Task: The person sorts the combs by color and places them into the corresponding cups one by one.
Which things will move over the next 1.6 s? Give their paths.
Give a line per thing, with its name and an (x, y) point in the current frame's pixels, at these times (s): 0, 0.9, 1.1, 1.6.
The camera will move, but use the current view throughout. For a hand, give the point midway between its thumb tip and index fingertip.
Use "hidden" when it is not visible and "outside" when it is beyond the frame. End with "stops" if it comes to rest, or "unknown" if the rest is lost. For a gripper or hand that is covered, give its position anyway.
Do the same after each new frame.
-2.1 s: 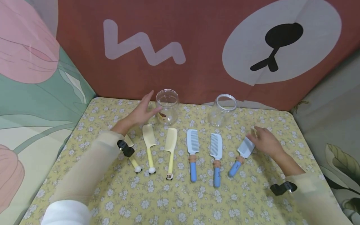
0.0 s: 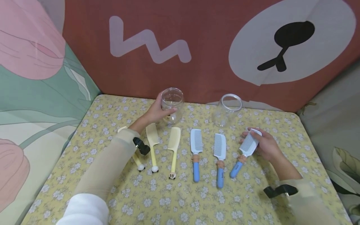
blue comb with bear handle: (245, 155) (251, 134) (249, 126) (232, 102)
right hand: (250, 129) (263, 106) (261, 95) (244, 68)

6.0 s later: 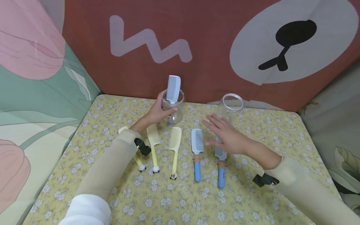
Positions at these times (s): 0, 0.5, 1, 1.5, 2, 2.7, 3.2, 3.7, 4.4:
blue comb with bear handle: (222, 159) (222, 159) (222, 159) (220, 159) (218, 159) (226, 156) (228, 155) (227, 148) (228, 116)
right hand: (206, 133) (220, 139) (223, 142) (221, 143) (216, 141) (218, 136) (220, 131) (223, 126) (235, 91)

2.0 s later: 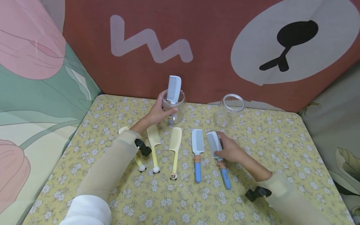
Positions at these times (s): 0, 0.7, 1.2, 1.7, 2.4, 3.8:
blue comb with bear handle: (219, 159) (226, 156) (229, 156) (228, 149) (229, 116) (172, 88)
right hand: (217, 142) (219, 137) (221, 132) (224, 127) (236, 92) (173, 61)

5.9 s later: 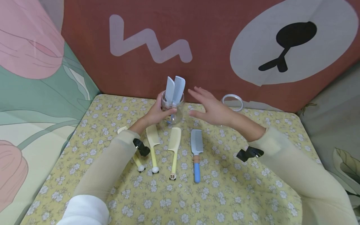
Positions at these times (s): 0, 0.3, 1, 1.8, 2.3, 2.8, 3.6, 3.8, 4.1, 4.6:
blue comb with bear handle: (196, 154) (196, 154) (196, 154) (194, 154) (195, 153) (197, 152) (200, 143) (204, 135) (206, 124) (203, 104)
right hand: (190, 102) (193, 116) (196, 134) (196, 137) (197, 130) (194, 129) (203, 116) (209, 108) (213, 96) (216, 74)

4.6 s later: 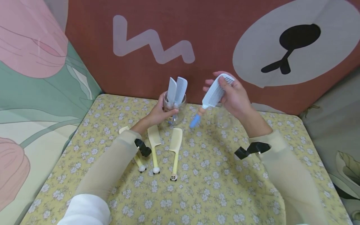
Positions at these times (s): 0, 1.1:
blue comb with bear handle: (205, 106) (189, 77)
right hand: (218, 76) (192, 47)

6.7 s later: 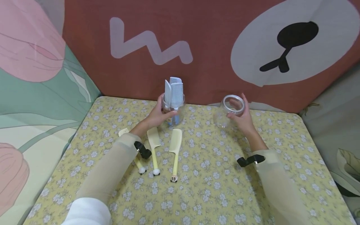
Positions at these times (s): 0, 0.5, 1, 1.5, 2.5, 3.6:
left hand: (172, 101) (172, 101) (172, 101) (167, 102) (130, 129) (121, 138)

